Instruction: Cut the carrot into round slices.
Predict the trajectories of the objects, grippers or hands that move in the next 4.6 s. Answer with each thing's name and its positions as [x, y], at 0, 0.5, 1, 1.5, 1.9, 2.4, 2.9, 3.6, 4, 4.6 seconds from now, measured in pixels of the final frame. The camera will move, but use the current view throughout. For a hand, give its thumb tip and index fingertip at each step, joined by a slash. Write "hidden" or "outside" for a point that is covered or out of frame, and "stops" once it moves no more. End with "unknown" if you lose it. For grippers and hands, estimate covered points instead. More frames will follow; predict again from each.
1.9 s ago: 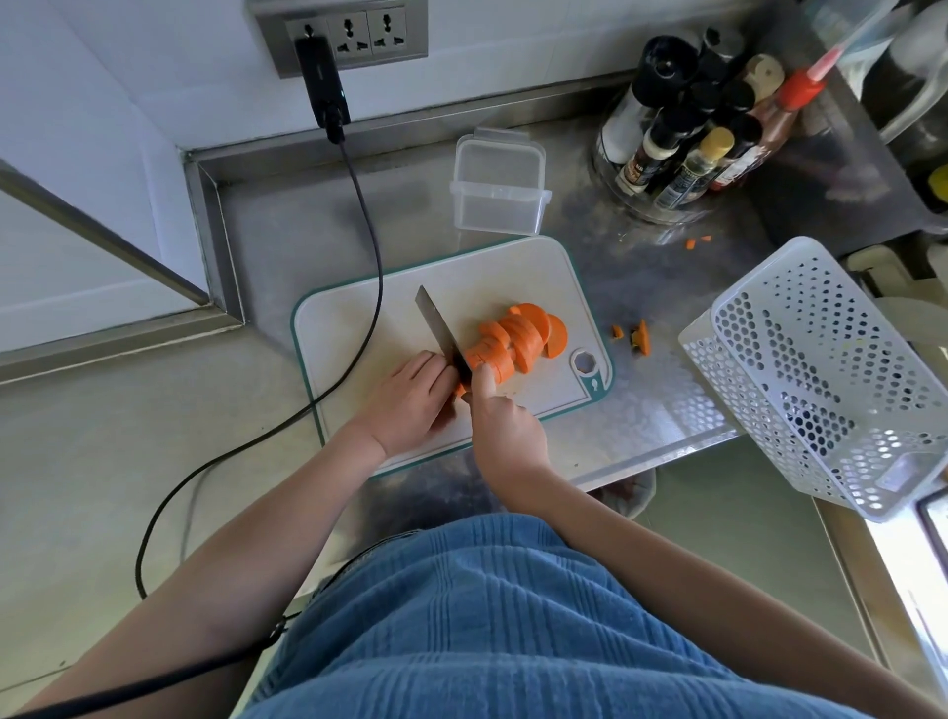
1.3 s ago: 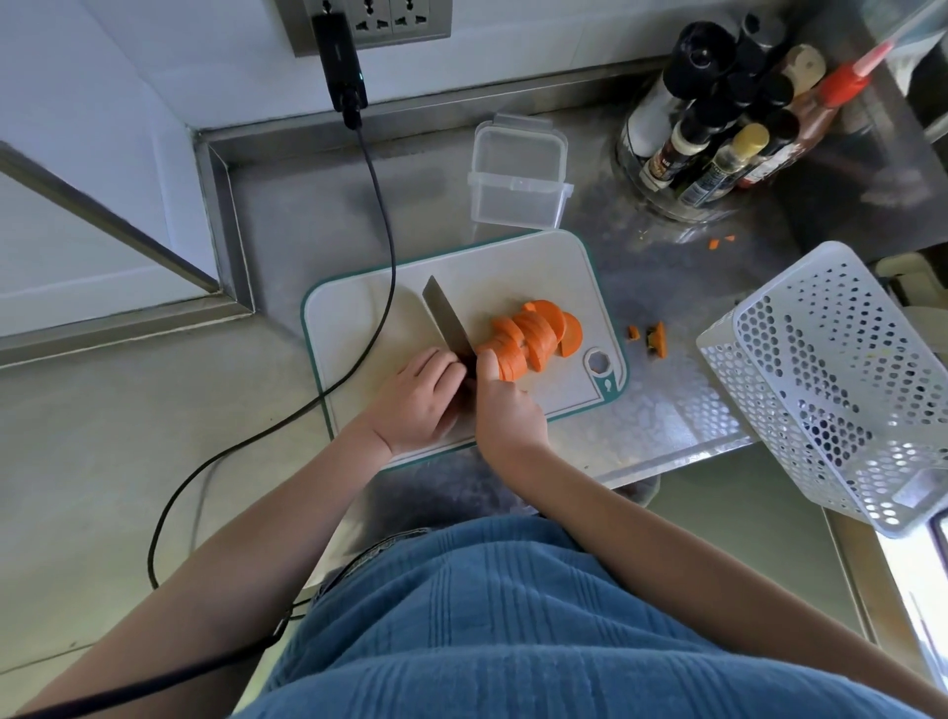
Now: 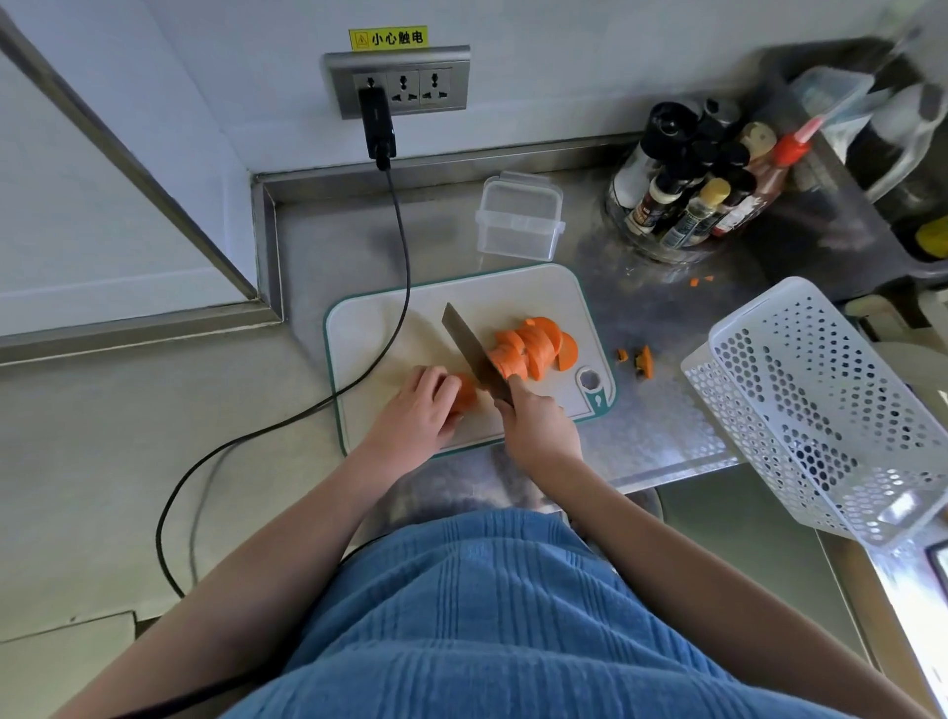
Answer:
kitchen knife with black handle: [478, 357] [473, 354] [467, 356] [459, 353] [453, 354] [452, 351] [473, 342] [461, 351] stops
left hand: [453, 423]/[450, 392] [453, 411]/[456, 395] [454, 406]/[452, 400] [453, 406]/[451, 399] [454, 406]/[453, 398] [447, 405]/[449, 392] [452, 418]/[452, 394] [458, 401]/[456, 394] stops
right hand: [499, 396]/[508, 394] [489, 398]/[500, 391] [485, 408]/[492, 397] [494, 421]/[488, 396] [491, 428]/[484, 397] [491, 417]/[481, 379] [496, 395]/[497, 385] [491, 410]/[490, 389] [497, 417]/[486, 387] [496, 404]/[495, 378]

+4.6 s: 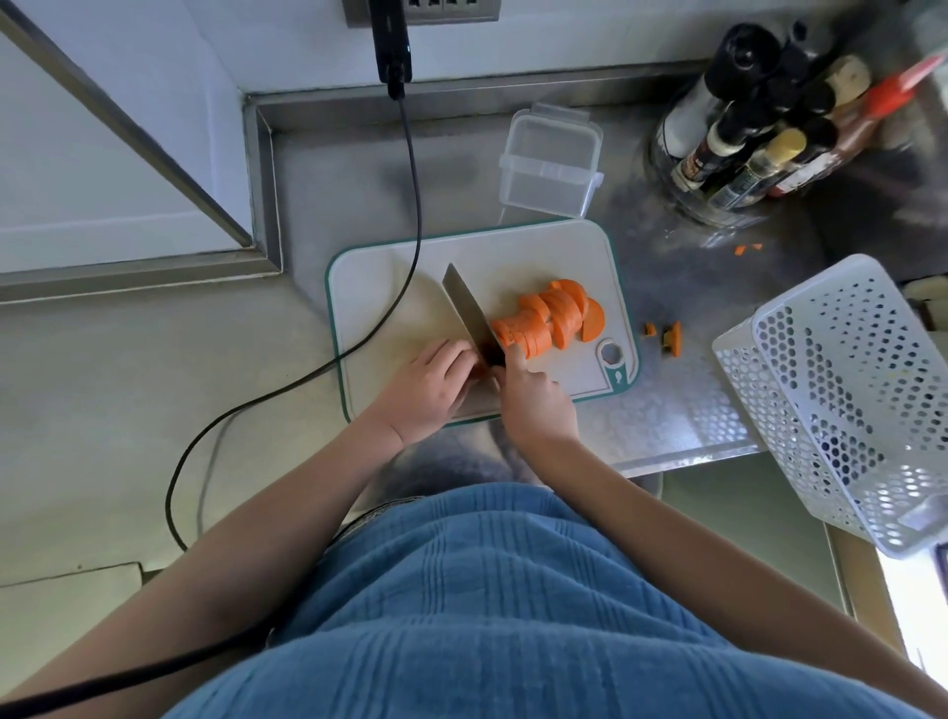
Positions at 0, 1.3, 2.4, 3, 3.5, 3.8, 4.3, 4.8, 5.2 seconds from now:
kitchen knife with black handle: [476, 319] [469, 324] [470, 320] [464, 327] [453, 328] [461, 327] [455, 330] [457, 333] [445, 329]
left hand: [466, 369]/[468, 357] [469, 371]/[458, 366] [458, 383]/[453, 369] [459, 381]/[454, 371] [450, 377]/[454, 364] [451, 388]/[450, 371] [448, 388]/[442, 376] [451, 384]/[441, 374] [441, 387]/[444, 368]
right hand: [509, 377]/[510, 350] [496, 388]/[500, 369] [500, 377]/[499, 360] [490, 383]/[494, 372] [498, 395]/[486, 373] [481, 373]/[492, 366] [476, 382]/[487, 381] [482, 390]/[487, 379] [488, 393]/[479, 372]

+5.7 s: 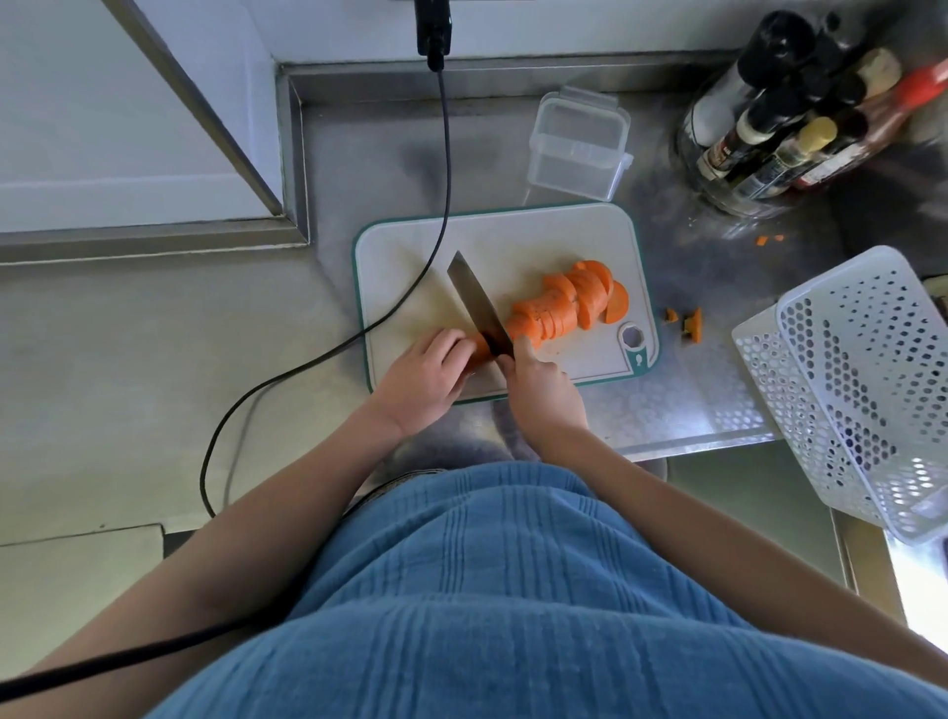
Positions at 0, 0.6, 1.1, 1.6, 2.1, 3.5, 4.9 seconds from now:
kitchen knife with black handle: [481, 308] [477, 309] [476, 308] [474, 305] [480, 302] [458, 312] [465, 307]
left hand: [464, 366]/[466, 349] [465, 367]/[465, 354] [467, 364]/[461, 354] [453, 368]/[465, 348] [458, 374]/[457, 354] [445, 383]/[452, 354] [446, 374]/[447, 355]
right hand: [501, 356]/[514, 353] [497, 360]/[510, 358] [511, 382]/[508, 358] [494, 357]/[501, 350] [496, 350]/[505, 357] [499, 379]/[492, 355] [489, 361]/[494, 353]

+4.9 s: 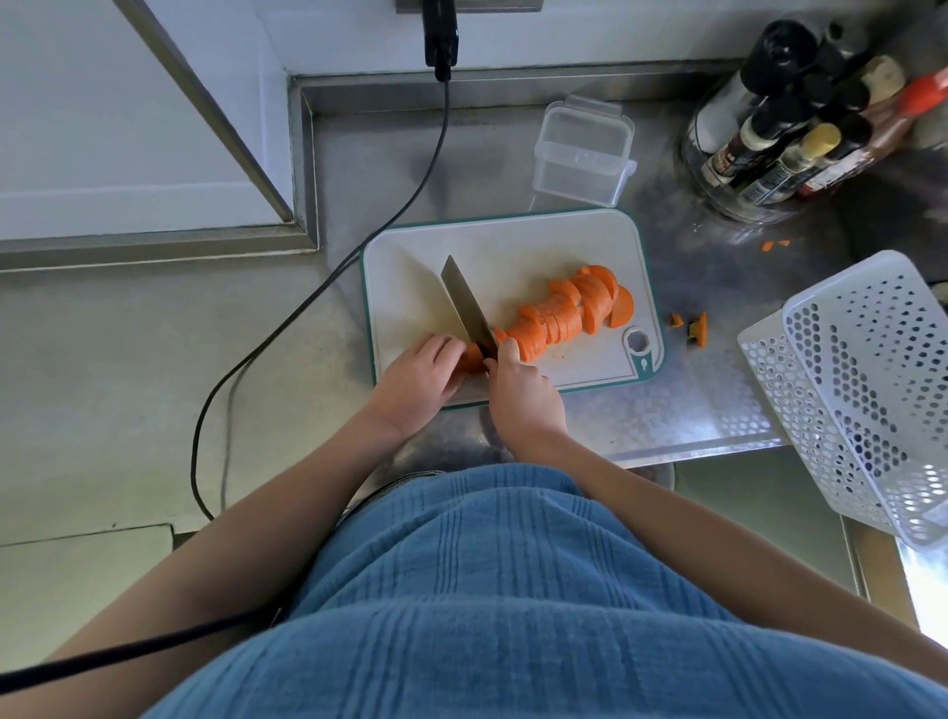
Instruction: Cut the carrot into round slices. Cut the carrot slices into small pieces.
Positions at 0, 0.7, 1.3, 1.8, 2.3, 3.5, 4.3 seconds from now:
kitchen knife with black handle: [471, 311] [474, 313] [460, 315] [469, 308] [464, 313] [613, 293] [677, 284]
left hand: [452, 378]/[453, 359] [459, 374]/[452, 361] [451, 378]/[450, 364] [452, 375]/[450, 362] [452, 369]/[453, 363] [538, 302]/[531, 297] [505, 389]/[460, 301]
right hand: [494, 365]/[499, 357] [492, 364]/[503, 366] [500, 377]/[496, 363] [487, 359]/[499, 358] [488, 372]/[492, 366] [599, 342]/[601, 357] [681, 330]/[678, 339]

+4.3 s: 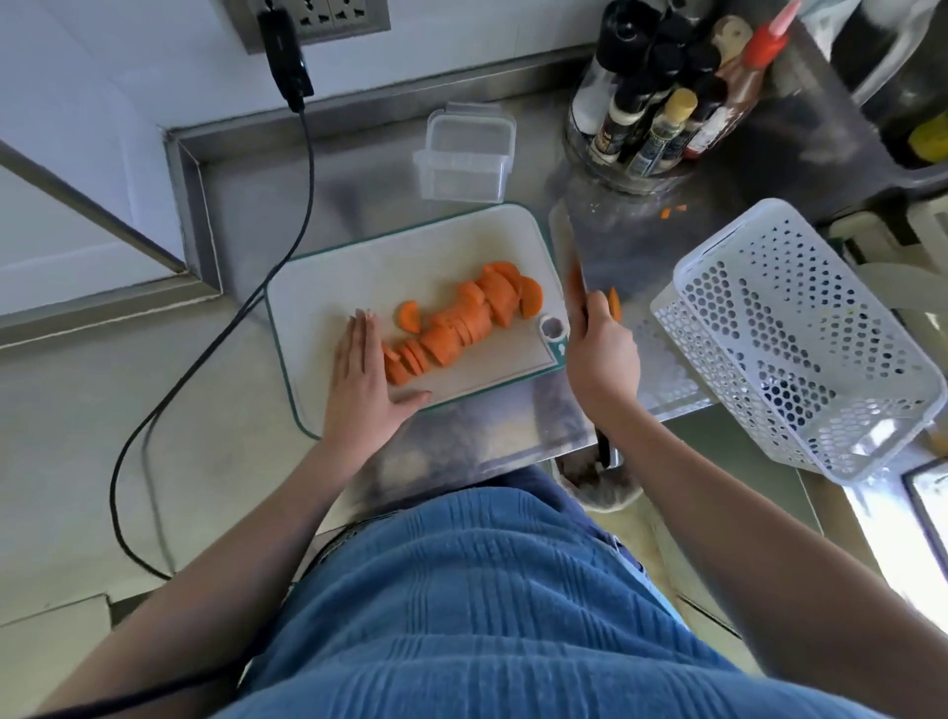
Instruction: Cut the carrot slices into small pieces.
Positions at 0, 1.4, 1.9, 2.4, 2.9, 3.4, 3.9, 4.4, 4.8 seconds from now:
kitchen knife with black handle: [570, 267] [426, 267] [487, 279] [493, 289] [536, 289] [515, 292] [518, 294] [536, 292] [539, 293]
carrot, cut into a row of slices: [462, 322] [370, 293] [331, 299] [346, 302] stops
half-round carrot slice: hidden hidden hidden [418, 252] [468, 343] [453, 352] [457, 349] [461, 345] [483, 318]
half-round carrot slice: hidden [421, 306] [424, 303] [424, 303] [424, 303] [427, 303] [472, 308] [502, 323] [502, 323]
left hand: [430, 398]/[369, 319] [342, 329]/[328, 282] [437, 263]/[416, 224] [418, 263]/[425, 239] [472, 352]/[475, 322] [432, 316]/[415, 306] [469, 325]/[448, 307] [464, 358]/[457, 337] [497, 324]/[490, 297]
right hand: [582, 310]/[584, 319] [459, 332]/[445, 319] [497, 323]/[498, 335] [509, 329]/[512, 344] [545, 328]/[550, 347] [532, 330]/[537, 347] [535, 333]/[542, 350] [549, 331]/[551, 342] [553, 332]/[559, 347]

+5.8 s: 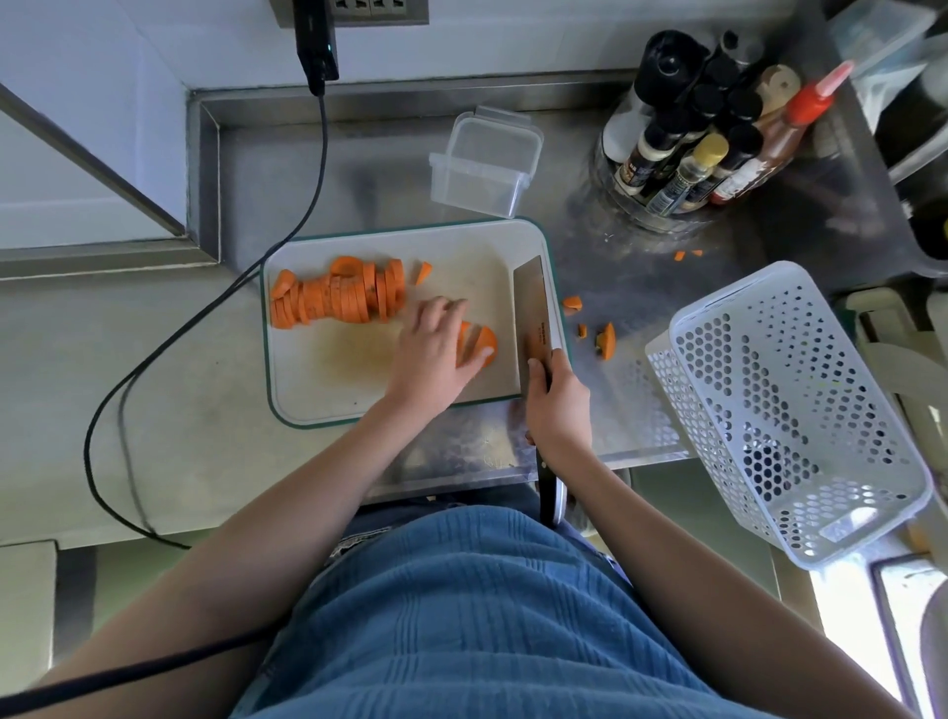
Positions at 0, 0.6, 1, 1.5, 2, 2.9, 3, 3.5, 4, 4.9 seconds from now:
kitchen knife with black handle: [533, 314] [531, 318] [511, 315] [500, 315] [521, 312] [522, 318] [522, 318] [525, 312] [506, 318] [508, 318]
half-round carrot slice: [464, 340] [456, 337] [462, 340] [473, 333] [484, 331] [484, 331] [484, 331] [484, 331] [486, 328] [480, 346]
half-round carrot slice: [486, 344] [465, 349] [459, 358] [466, 352] [474, 351] [474, 351] [474, 351] [474, 351] [479, 347] [473, 356]
small carrot sliver: hidden hidden hidden [454, 364] [465, 380] [437, 251] [444, 252] [477, 258] stops
small carrot wedge: [422, 273] [422, 273] [422, 273] [422, 273] [422, 273] [422, 273] [438, 275] [470, 265] [463, 275] [463, 275]
left hand: [486, 345]/[460, 305] [452, 341]/[463, 319] [459, 352]/[457, 306] [474, 368]/[461, 338] [466, 400]/[452, 367] [425, 266]/[429, 252] [432, 272]/[431, 264] [463, 262]/[476, 244] [473, 361]/[472, 326] [463, 356]/[462, 331]
right hand: [538, 359]/[540, 375] [535, 362]/[538, 371] [517, 359]/[519, 375] [506, 356]/[508, 375] [524, 357]/[525, 372] [526, 360]/[524, 364] [525, 360]/[523, 364] [529, 354]/[529, 366] [513, 370]/[513, 378] [515, 371]/[517, 378]

